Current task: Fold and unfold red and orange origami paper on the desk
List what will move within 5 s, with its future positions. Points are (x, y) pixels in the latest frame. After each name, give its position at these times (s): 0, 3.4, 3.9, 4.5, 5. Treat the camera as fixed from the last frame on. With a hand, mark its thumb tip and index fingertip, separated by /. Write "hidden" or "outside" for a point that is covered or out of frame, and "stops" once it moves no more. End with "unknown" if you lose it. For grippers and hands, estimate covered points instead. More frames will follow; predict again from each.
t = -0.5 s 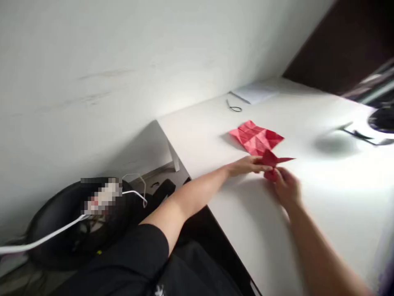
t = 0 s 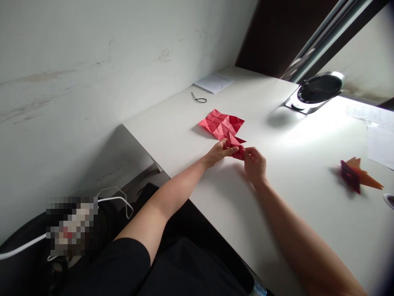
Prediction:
red origami paper: (236, 146) hidden (232, 144) (254, 143) (264, 140)

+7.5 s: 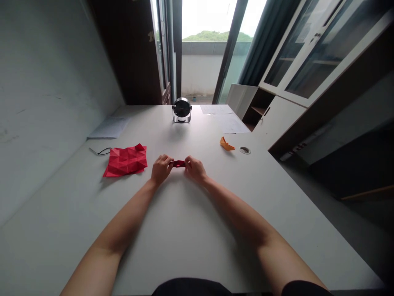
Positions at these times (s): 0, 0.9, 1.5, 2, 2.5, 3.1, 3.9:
red origami paper: (178, 164) (178, 166) (178, 167) (187, 174) (188, 174) (185, 173) (180, 173)
left hand: (173, 164)/(175, 161) (170, 161)/(171, 163) (165, 159)/(165, 163) (185, 174)/(186, 173) (187, 180)/(190, 177) (181, 173)/(185, 174) (179, 166)/(180, 167)
right hand: (187, 163)/(186, 165) (190, 169)/(186, 165) (191, 165)/(189, 163) (193, 164)/(190, 162) (193, 163)/(192, 160) (193, 161)/(196, 162) (189, 168)/(187, 168)

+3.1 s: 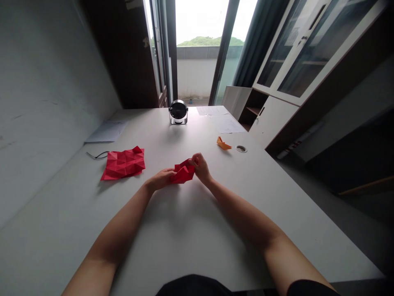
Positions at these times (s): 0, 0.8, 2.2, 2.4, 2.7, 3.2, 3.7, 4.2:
red origami paper: (183, 172) (178, 172) (143, 161) (124, 158) (128, 158) (131, 156) stops
orange origami paper: (223, 145) (223, 145) (223, 145) (223, 145) (223, 145) (224, 144) (177, 156) (172, 164)
left hand: (179, 172)/(183, 173) (176, 165)/(177, 166) (119, 151)/(124, 153) (98, 161)/(103, 159) (116, 157)/(112, 153) (136, 161)/(135, 157) (169, 161)/(170, 156) (167, 163)/(164, 154)
right hand: (190, 160)/(193, 161) (186, 167)/(184, 167) (193, 158)/(194, 160) (192, 159)/(193, 161) (195, 157)/(195, 158) (229, 147)/(230, 146) (186, 161)/(184, 162) (183, 167)/(182, 169)

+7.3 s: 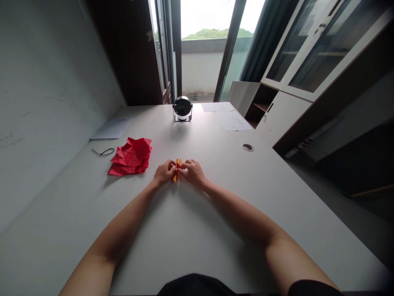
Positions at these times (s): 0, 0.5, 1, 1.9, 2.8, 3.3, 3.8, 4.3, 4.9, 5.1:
orange origami paper: (177, 169) (179, 170) (178, 167) (179, 165) (177, 168) (176, 167) (176, 167) (179, 166) (176, 157) (177, 161)
right hand: (179, 170)/(181, 171) (182, 170)/(182, 172) (181, 166)/(182, 168) (188, 162)/(187, 163) (183, 167)/(182, 168) (182, 167)/(181, 167) (181, 169)/(177, 164) (183, 168)/(178, 164) (186, 162)/(186, 162) (188, 159)/(188, 158)

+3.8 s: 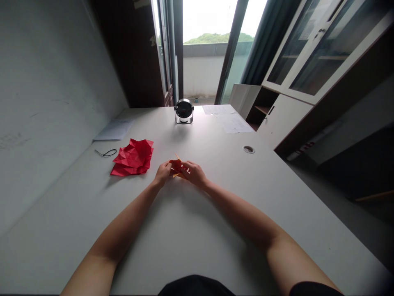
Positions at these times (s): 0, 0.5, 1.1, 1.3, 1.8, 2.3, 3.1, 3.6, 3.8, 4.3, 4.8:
orange origami paper: (177, 168) (181, 167) (177, 158) (178, 162) (179, 164) (178, 165) (180, 169) (182, 166) (182, 165) (184, 161) (182, 161)
left hand: (174, 163)/(178, 164) (178, 164)/(181, 166) (170, 160)/(172, 162) (169, 158)/(172, 160) (167, 157)/(170, 158) (162, 156)/(165, 158) (167, 159)/(163, 158) (172, 168)/(169, 165) (172, 169)/(169, 162) (170, 164)/(169, 162) (169, 161)/(168, 157)
right hand: (183, 170)/(179, 165) (185, 169)/(180, 165) (188, 163)/(187, 163) (190, 160)/(189, 159) (194, 158)/(191, 159) (197, 157)/(199, 159) (194, 162)/(194, 158) (196, 157)/(197, 154) (197, 157)/(199, 154) (200, 155)/(202, 153) (200, 155)/(202, 153)

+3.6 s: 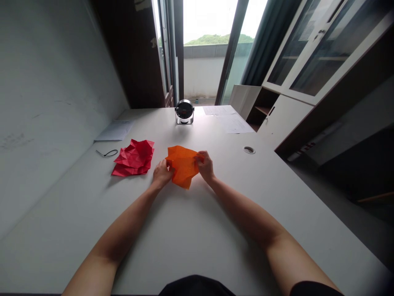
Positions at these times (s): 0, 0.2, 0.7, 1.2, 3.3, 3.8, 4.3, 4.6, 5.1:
orange origami paper: (183, 166) (183, 165) (185, 162) (183, 161) (123, 156) stops
left hand: (173, 168)/(170, 165) (172, 169)/(170, 162) (171, 165)/(170, 163) (170, 161)/(169, 157) (157, 165)/(158, 159) (158, 165)/(159, 160) (164, 168)/(164, 159) (171, 171)/(170, 159) (172, 174)/(171, 160)

